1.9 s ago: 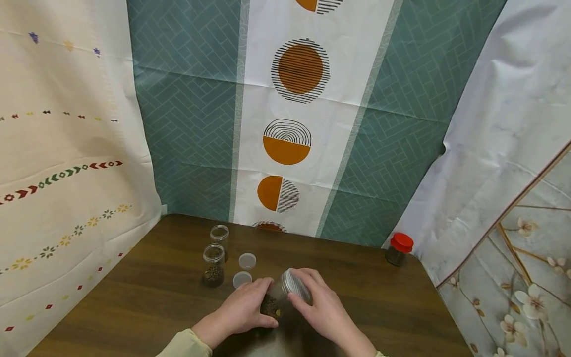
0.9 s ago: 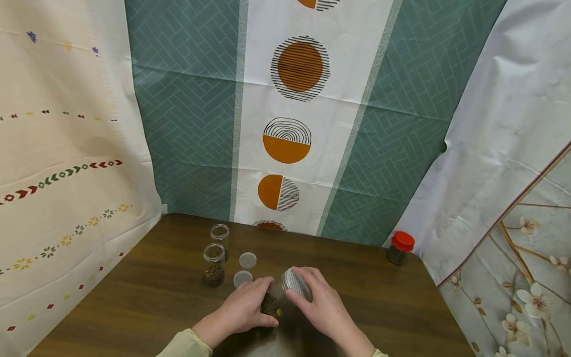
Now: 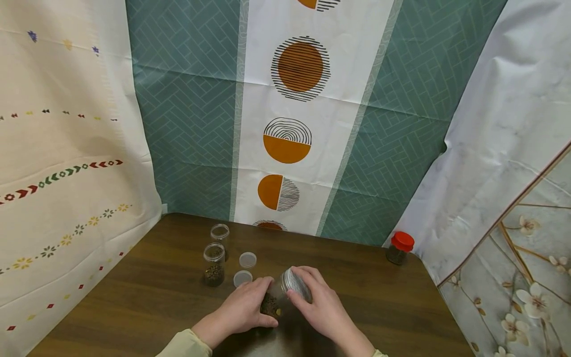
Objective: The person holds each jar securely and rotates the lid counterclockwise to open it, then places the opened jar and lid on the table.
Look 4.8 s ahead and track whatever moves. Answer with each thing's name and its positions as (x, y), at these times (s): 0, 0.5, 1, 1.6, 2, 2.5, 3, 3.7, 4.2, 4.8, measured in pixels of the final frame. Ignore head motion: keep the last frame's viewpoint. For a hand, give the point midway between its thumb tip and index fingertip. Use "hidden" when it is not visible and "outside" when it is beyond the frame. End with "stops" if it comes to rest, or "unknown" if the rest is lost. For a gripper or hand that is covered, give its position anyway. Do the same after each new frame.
large clear jar: (277, 300) (276, 300) (277, 294) (278, 286) (277, 282) (277, 279) (276, 279) (275, 280) (277, 279) (278, 276)
white checkered lid: (296, 285) (296, 283) (301, 281) (311, 280) (314, 284) (309, 287) (307, 290) (306, 294) (310, 291) (311, 290)
left hand: (273, 304) (273, 304) (274, 300) (273, 293) (272, 291) (272, 288) (271, 285) (268, 275) (273, 287) (275, 287)
right hand: (285, 280) (286, 279) (290, 277) (299, 275) (303, 281) (300, 289) (300, 294) (299, 299) (299, 312) (298, 317)

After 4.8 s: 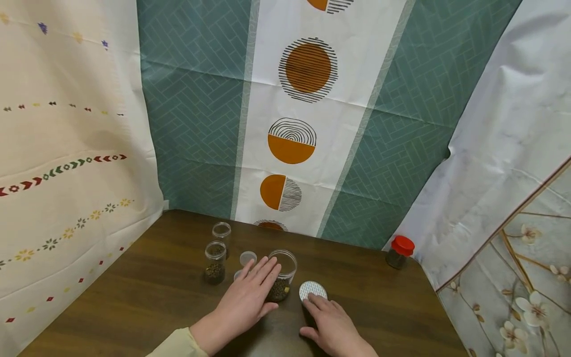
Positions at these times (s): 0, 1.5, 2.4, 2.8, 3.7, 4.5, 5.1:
large clear jar: (283, 277) (287, 256) (289, 250) stops
white checkered lid: (312, 291) (322, 272) (325, 264) (334, 264) stops
left hand: (276, 287) (280, 264) (281, 258) (283, 261) (306, 266) unknown
right hand: (298, 317) (300, 293) (298, 283) (310, 281) (358, 276) (385, 255) (394, 253)

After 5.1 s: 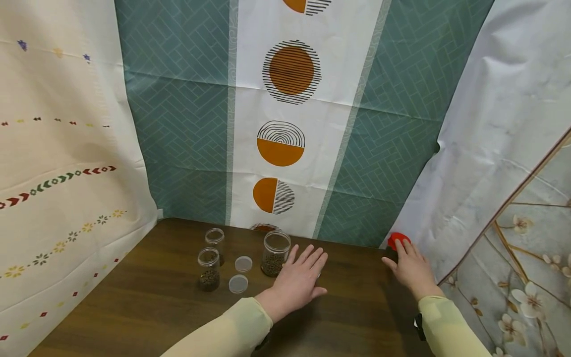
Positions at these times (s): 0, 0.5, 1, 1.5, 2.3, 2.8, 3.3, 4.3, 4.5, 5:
jar with red lid: (397, 244) (396, 245) (395, 244) (394, 243) (393, 243) (391, 248) (383, 254) (358, 270) (353, 274) (339, 283)

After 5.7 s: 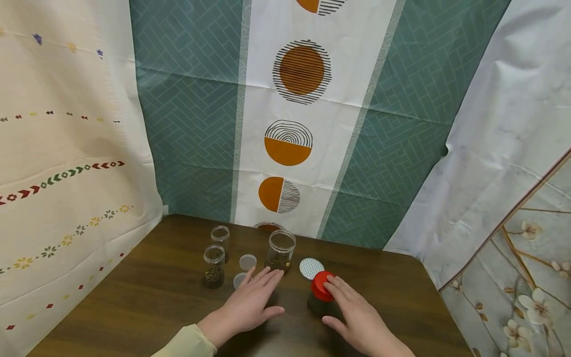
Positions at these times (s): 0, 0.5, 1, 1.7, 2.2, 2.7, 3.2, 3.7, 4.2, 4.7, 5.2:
jar with red lid: (321, 293) (303, 296) (289, 299) (276, 303) (277, 303) (280, 302) (280, 302) (283, 305) stops
left hand: (280, 293) (278, 297) (277, 303) (273, 311) stops
right hand: (321, 302) (304, 307) (289, 310) (275, 318) (278, 319) (283, 315) (286, 313) (288, 308) (287, 297) stops

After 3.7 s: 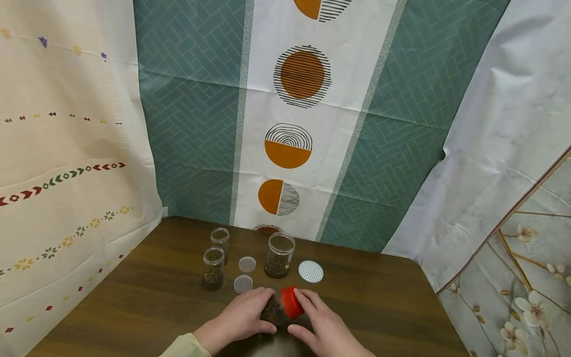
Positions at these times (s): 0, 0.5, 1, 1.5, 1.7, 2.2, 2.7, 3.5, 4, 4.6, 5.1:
right hand: (287, 309) (286, 298) (285, 296) (284, 299) (283, 299) (284, 304) (282, 301) (284, 296) (284, 300) stops

